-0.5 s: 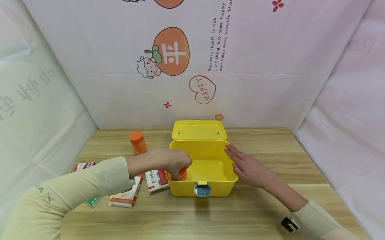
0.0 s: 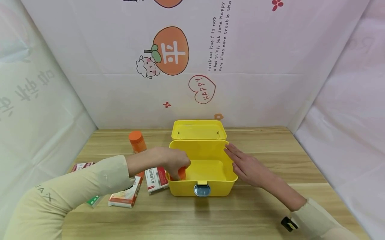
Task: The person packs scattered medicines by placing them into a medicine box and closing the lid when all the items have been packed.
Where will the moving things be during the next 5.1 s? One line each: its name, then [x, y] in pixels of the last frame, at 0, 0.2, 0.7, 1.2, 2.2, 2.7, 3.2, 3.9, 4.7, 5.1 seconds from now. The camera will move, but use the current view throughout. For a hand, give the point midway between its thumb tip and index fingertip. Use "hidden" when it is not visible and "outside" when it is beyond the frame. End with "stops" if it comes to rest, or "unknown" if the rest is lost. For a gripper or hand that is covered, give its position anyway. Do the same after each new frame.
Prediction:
left hand: [183, 176] [187, 175] [188, 159] [186, 152] [176, 142] [164, 139] [153, 137] [148, 137] [146, 138] [144, 138]

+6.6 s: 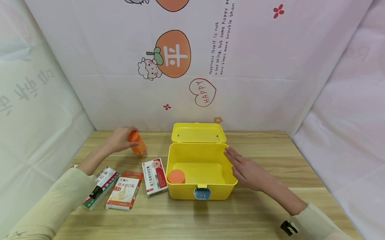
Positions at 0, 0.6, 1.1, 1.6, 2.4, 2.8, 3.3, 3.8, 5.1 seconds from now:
orange medicine bottle: [138, 144] [140, 143] [141, 141] [143, 140] [148, 140] [151, 139] [157, 138] [165, 139] [182, 150]
left hand: [141, 138] [144, 138] [144, 136] [145, 136] [150, 134] [153, 133] [158, 132] [164, 134] [180, 143]

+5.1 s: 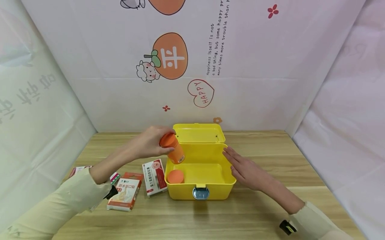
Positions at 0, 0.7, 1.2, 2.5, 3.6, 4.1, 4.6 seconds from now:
orange medicine bottle: [173, 149] [177, 153] [178, 156] [179, 160] [180, 163] stops
left hand: [178, 143] [183, 150] [183, 153] [184, 161] [185, 165] [184, 167] [187, 160]

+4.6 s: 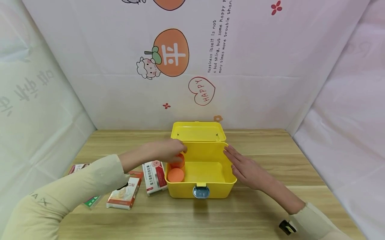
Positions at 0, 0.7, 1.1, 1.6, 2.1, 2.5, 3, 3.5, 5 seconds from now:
left hand: [187, 158] [179, 147] [171, 148] [159, 157] [160, 167] [161, 169] [160, 168] [159, 165] [156, 160]

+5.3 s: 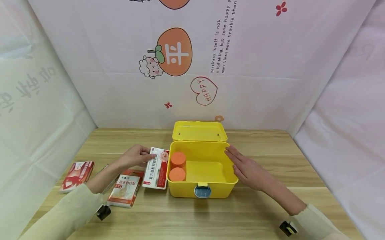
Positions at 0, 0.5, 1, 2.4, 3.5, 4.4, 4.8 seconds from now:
white and red medicine carton: [156, 168] [154, 164] [152, 157] [161, 150] [181, 147] [198, 150] [203, 154]
left hand: [158, 158] [156, 153] [154, 146] [166, 136] [187, 132] [207, 137] [213, 142]

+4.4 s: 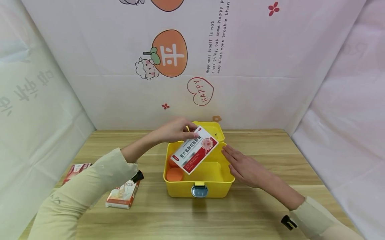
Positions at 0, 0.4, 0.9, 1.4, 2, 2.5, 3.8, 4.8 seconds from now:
white and red medicine carton: [194, 150] [199, 154] [202, 160] [203, 166] [203, 173] [203, 177] stops
left hand: [203, 137] [209, 141] [214, 150] [217, 157] [215, 167] [216, 171] [217, 174] [215, 167]

